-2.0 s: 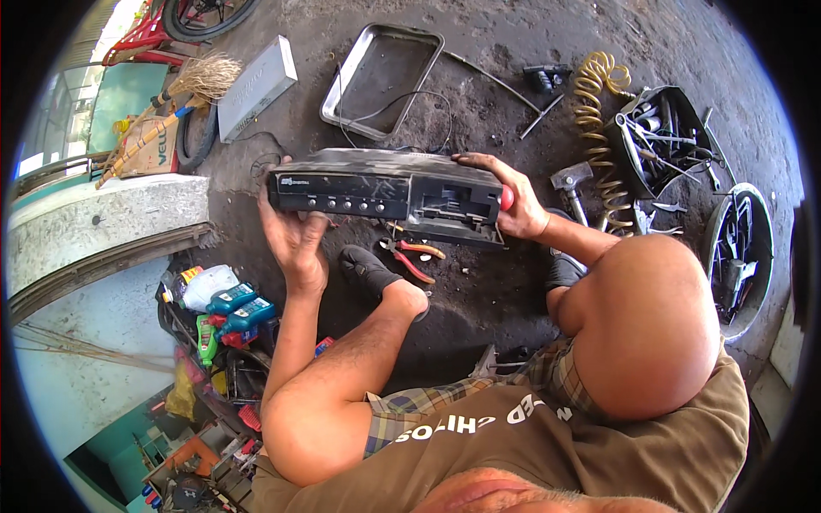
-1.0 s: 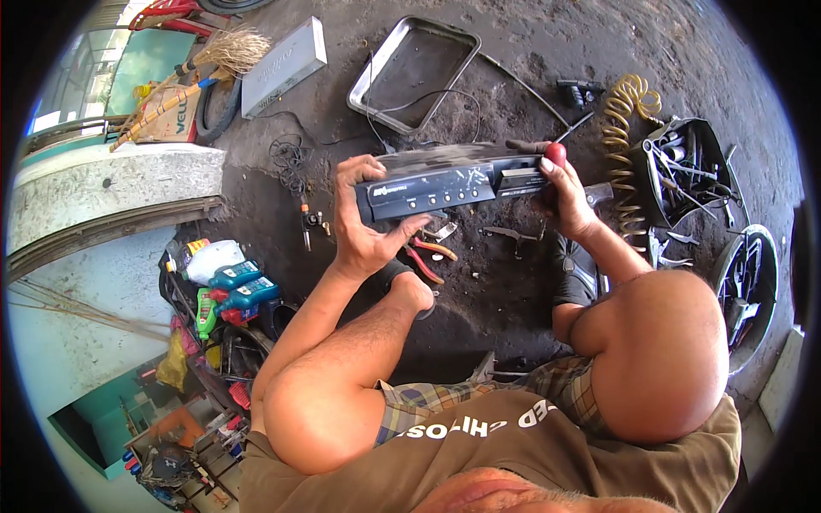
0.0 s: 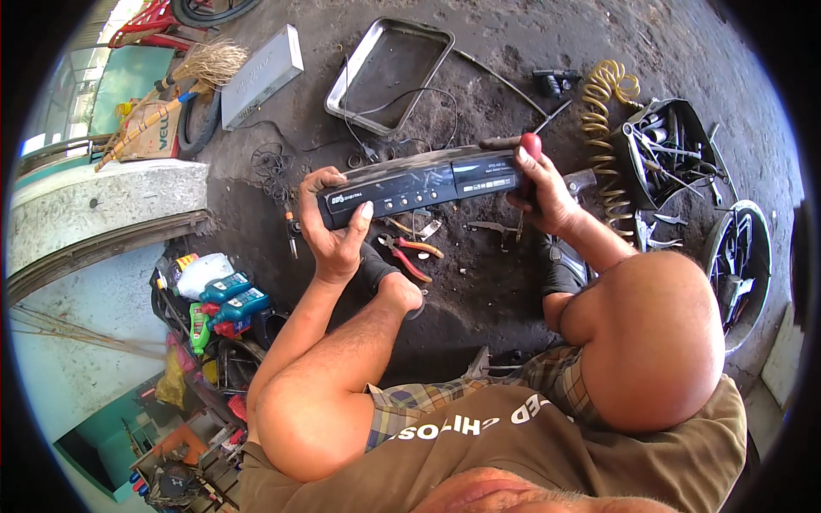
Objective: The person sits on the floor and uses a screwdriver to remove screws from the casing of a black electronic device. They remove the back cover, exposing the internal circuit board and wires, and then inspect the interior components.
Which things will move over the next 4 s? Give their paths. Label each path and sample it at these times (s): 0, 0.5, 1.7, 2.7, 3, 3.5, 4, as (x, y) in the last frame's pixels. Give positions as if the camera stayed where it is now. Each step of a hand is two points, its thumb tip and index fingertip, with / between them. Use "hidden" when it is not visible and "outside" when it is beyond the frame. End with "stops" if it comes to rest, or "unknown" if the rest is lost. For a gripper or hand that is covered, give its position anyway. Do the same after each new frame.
black set-top box with silver rear panel: (423, 183) (413, 181) (438, 153) (435, 167) (449, 173) (487, 142) (500, 137)
red-handled screwdriver: (530, 151) (529, 159) (549, 155) (540, 155) (530, 152) (570, 136) (587, 115)
left hand: (365, 207)/(338, 178) (313, 193)/(316, 167) (375, 200)/(338, 157) (376, 203)/(344, 166) (386, 212)/(359, 176) (467, 179)/(471, 122) (499, 148)/(488, 115)
right hand: (515, 147)/(492, 147) (505, 166)/(499, 158) (512, 171)/(512, 146) (505, 178)/(505, 135) (508, 179)/(506, 138) (546, 156)/(548, 123) (573, 124)/(583, 109)

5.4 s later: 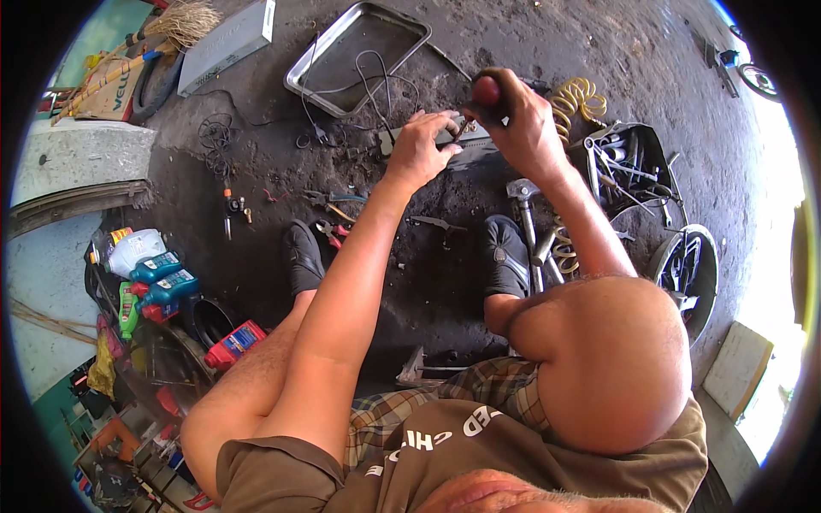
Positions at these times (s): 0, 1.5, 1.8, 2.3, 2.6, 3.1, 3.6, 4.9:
red-handled screwdriver: (484, 95) (447, 112) (452, 102) (454, 98) (445, 98) (435, 94) (440, 95) (434, 99)
right hand: (474, 111)/(482, 76) (456, 115)/(434, 99) (458, 117)/(428, 81) (448, 113)/(426, 64) (441, 115)/(420, 69) (437, 116)/(424, 71) (437, 121)/(435, 80) (444, 135)/(442, 110)

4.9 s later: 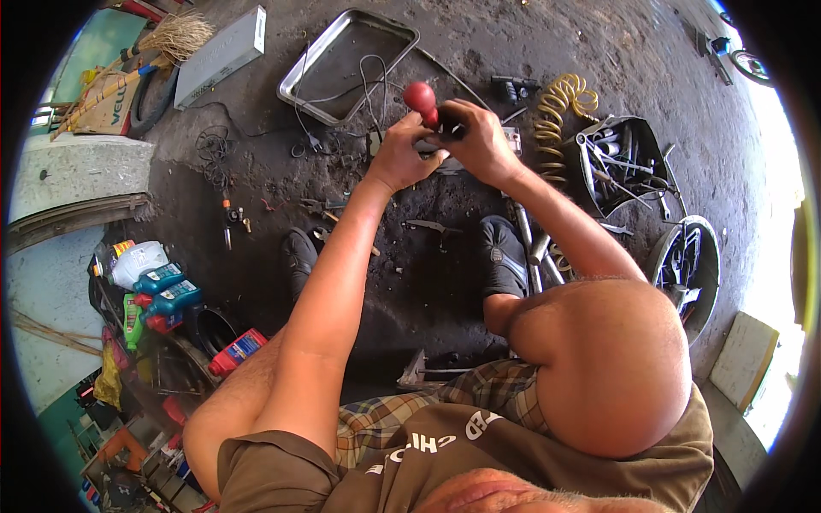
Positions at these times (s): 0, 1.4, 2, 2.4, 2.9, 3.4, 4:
red-handled screwdriver: (422, 104) (424, 105) (435, 106) (458, 82) (474, 87) (468, 89) (468, 89)
left hand: (443, 155)/(440, 137) (447, 151)/(440, 132) (446, 155)/(441, 135) (444, 152)/(442, 138) (442, 148)/(449, 131) (442, 146)/(440, 142) (429, 93)/(413, 92)
right hand: (434, 139)/(431, 114) (436, 140)/(433, 128) (439, 133)/(437, 118) (458, 121)/(457, 105) (474, 123)/(480, 114) stops

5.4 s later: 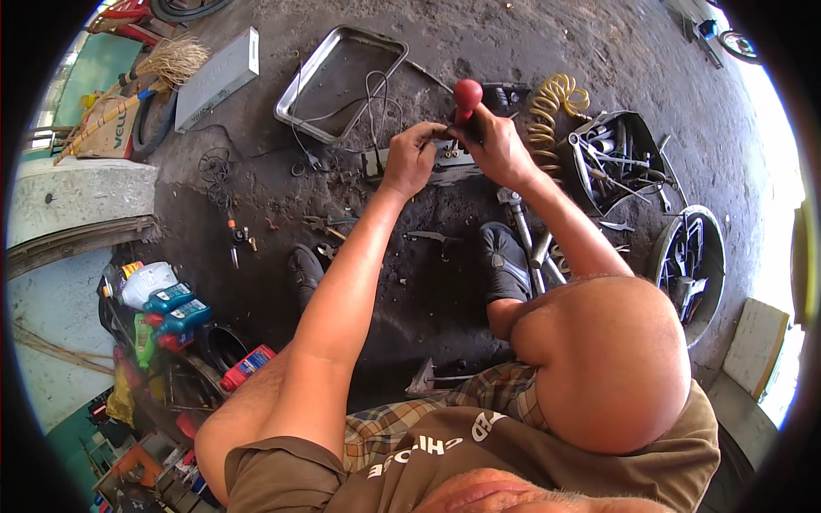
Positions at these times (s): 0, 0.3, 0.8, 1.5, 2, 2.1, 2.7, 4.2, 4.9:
red-handled screwdriver: (466, 101) (465, 100) (464, 99) (445, 102) (434, 105) (440, 105) (431, 101) (430, 101) (444, 91)
left hand: (430, 143)/(446, 130) (433, 146)/(447, 132) (435, 146)/(447, 131) (453, 146)/(451, 135) (460, 173)/(448, 136) (461, 172)/(449, 135) (462, 145)/(455, 139) (458, 137)/(455, 134) (457, 132)/(447, 127)
right hand: (455, 132)/(460, 112) (455, 130)/(459, 111) (454, 131)/(459, 112) (447, 130)/(446, 103) (412, 98)/(420, 93) (420, 92)/(425, 96) (438, 111)/(436, 93) (443, 100)/(429, 92) (419, 108)/(427, 74)

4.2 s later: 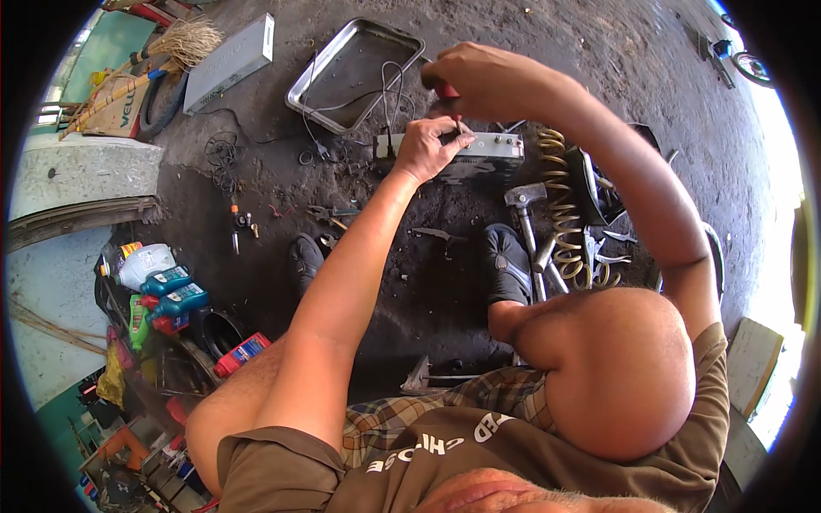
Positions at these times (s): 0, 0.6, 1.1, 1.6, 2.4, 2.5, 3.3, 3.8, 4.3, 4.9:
red-handled screwdriver: (448, 97) (462, 89) (442, 90) (449, 87) (489, 77) (487, 105) stops
left hand: (471, 137)/(468, 133) (470, 131)/(460, 125) (464, 133)/(457, 127) (464, 131)/(455, 121) (456, 139)/(463, 128) (454, 139)/(463, 129) (449, 135)/(453, 137) (454, 138)/(457, 132) (456, 139)/(451, 133) (461, 138)/(454, 133)
right hand: (461, 98)/(447, 89) (435, 104)/(446, 71) (447, 120)/(450, 97) (448, 118)/(452, 95) (476, 99)/(489, 99) (481, 120)/(490, 120) stops

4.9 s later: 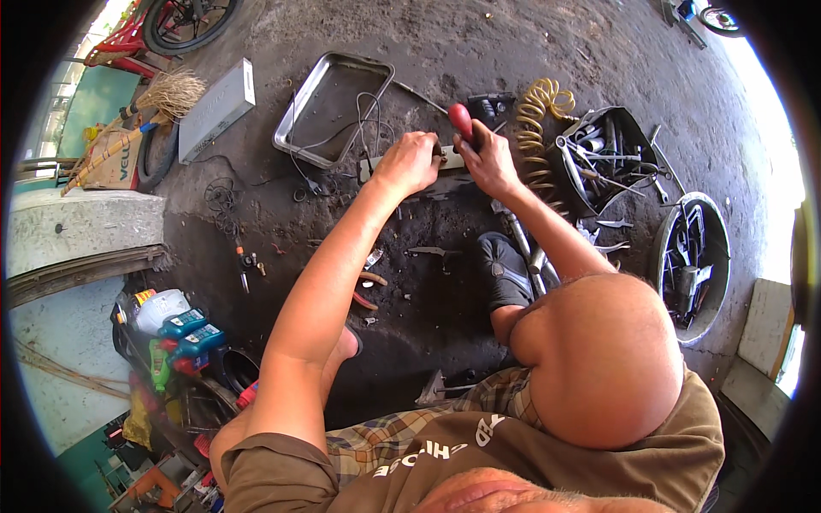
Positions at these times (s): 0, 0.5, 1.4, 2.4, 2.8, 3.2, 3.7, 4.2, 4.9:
red-handled screwdriver: (462, 123) (460, 127) (460, 131) (526, 103) (519, 108) (510, 112) (508, 105) (502, 115) (504, 122)
left hand: (438, 155)/(431, 152) (445, 163)/(432, 152) (324, 104)/(317, 103) (493, 177)/(493, 145) stops
right hand: (456, 139)/(465, 135) (455, 142)/(464, 139) (454, 146)/(466, 146) (499, 112)/(516, 110) (494, 118)/(513, 106) (485, 125)/(511, 105) (484, 105)/(501, 83) (481, 94)/(489, 111) (513, 109)/(491, 86)

